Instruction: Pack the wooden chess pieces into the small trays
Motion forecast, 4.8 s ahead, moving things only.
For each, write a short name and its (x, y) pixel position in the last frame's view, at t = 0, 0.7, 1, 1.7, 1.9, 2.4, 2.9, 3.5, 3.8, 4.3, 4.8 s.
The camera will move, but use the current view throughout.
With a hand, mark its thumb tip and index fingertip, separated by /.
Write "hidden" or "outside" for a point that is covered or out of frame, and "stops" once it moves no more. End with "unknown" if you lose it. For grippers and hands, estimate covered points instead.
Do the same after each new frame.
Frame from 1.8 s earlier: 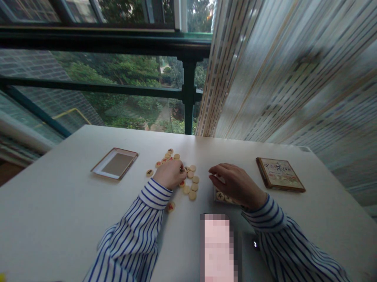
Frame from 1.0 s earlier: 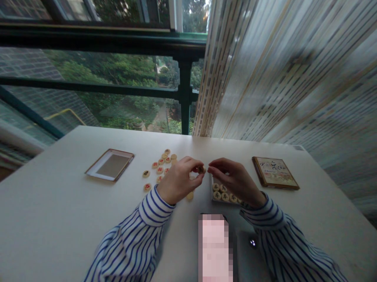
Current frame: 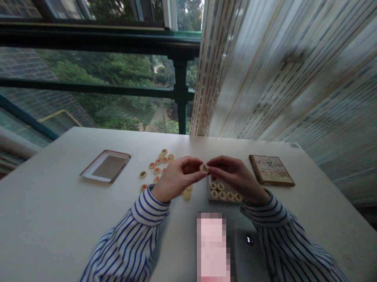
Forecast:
round wooden chess piece with black character: (204, 168) (209, 170) (213, 172) (221, 177) (221, 178) (221, 180) (225, 177) (232, 183) (231, 185) stops
left hand: (208, 175)/(204, 165) (210, 177)/(209, 169) (212, 178)/(212, 169) (218, 178)/(219, 175) (218, 178)/(219, 175) (220, 178)/(219, 177) (215, 179)/(214, 174) (211, 187)/(212, 178) (212, 189)/(212, 179) stops
right hand: (210, 171)/(207, 167) (212, 172)/(211, 170) (217, 172)/(213, 171) (226, 187)/(220, 177) (225, 187)/(220, 178) (224, 187)/(219, 178) (228, 185)/(223, 178) (232, 185)/(230, 184) (231, 187)/(231, 185) stops

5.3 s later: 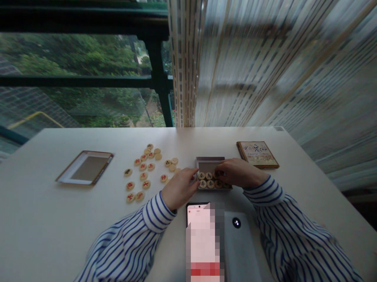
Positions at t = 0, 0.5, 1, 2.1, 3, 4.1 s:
left hand: (199, 182)/(201, 171) (200, 182)/(201, 171) (199, 182)/(201, 172) (198, 178)/(199, 168) (160, 150)/(160, 142) (152, 148)/(150, 140)
right hand: (221, 176)/(218, 177) (221, 177)/(218, 178) (220, 177)/(219, 178) (219, 158)/(218, 158) (220, 154)/(215, 150) (218, 156)/(213, 151)

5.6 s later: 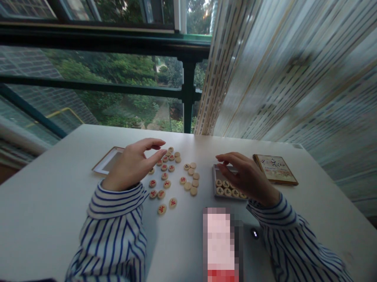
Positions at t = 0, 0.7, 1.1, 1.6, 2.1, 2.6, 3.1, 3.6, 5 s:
round wooden chess piece with black character: (193, 165) (193, 165) (193, 165) (193, 165) (193, 165) (193, 165) (193, 165) (193, 166) (189, 154)
left hand: (166, 150)/(165, 144) (171, 157)/(171, 147) (166, 150)/(167, 145) (164, 146)/(164, 145) (158, 148)/(158, 143) (162, 152)/(164, 146) (169, 155)/(171, 150) (175, 157)/(177, 152) (188, 158)/(188, 149)
right hand: (221, 166)/(217, 159) (226, 164)/(221, 157) (221, 160)/(217, 153) (221, 162)/(216, 156) (217, 165)/(212, 160) (208, 164)/(202, 160) (198, 167)/(192, 162) (194, 167)/(191, 165) (192, 153)/(188, 155)

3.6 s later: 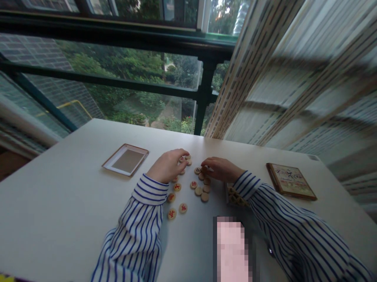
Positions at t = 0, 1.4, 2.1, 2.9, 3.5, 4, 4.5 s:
round wooden chess piece with black character: (204, 170) (204, 159) (196, 161) (190, 170) stops
round wooden chess piece with red character: (201, 177) (201, 177) (201, 177) (201, 177) (202, 175) (202, 175) (206, 165)
left hand: (188, 160)/(190, 156) (202, 163)/(203, 154) (198, 165)/(198, 161) (191, 170)/(191, 168) (190, 171)/(189, 168) (191, 171)/(191, 165) (199, 168)/(200, 157)
right hand: (205, 171)/(202, 169) (208, 158)/(202, 159) (203, 160)/(198, 163) (207, 172)/(205, 172) (203, 178)/(203, 174) (203, 177)/(202, 175) (207, 164)/(206, 164)

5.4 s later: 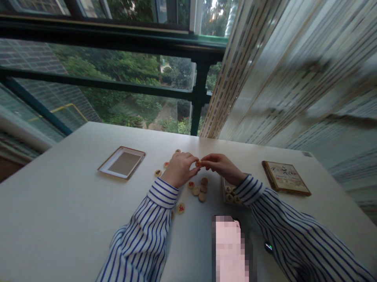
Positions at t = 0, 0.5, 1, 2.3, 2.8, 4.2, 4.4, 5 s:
left hand: (200, 167)/(199, 162) (183, 160)/(183, 152) (175, 156)/(173, 150) (169, 158)/(170, 151) (168, 157)/(170, 150) (171, 150)/(173, 147) (173, 149)/(177, 148) (181, 149)/(183, 147)
right hand: (201, 163)/(199, 164) (199, 161)/(199, 160) (202, 162)/(197, 161) (187, 153)/(185, 150) (180, 152)/(177, 148) (177, 152)/(175, 147) (176, 153)/(174, 149) (182, 155)/(182, 149)

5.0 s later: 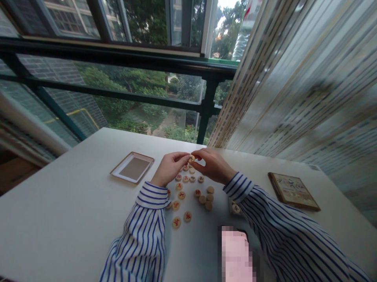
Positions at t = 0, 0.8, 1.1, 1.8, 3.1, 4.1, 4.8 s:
round wooden chess piece with black character: (191, 158) (213, 168) (221, 172) (235, 183) (272, 191) (272, 192) (264, 200)
left hand: (191, 157)/(192, 156) (210, 165)/(212, 162) (217, 171)/(218, 164) (232, 182)/(232, 175) (260, 188)/(255, 185) (248, 192)/(246, 188) (239, 194)/(237, 188)
right hand: (192, 163)/(191, 157) (212, 176)/(211, 168) (219, 179)/(218, 171) (232, 191)/(232, 184) (263, 200)/(260, 188) (269, 198)/(263, 191) (261, 204)/(258, 202)

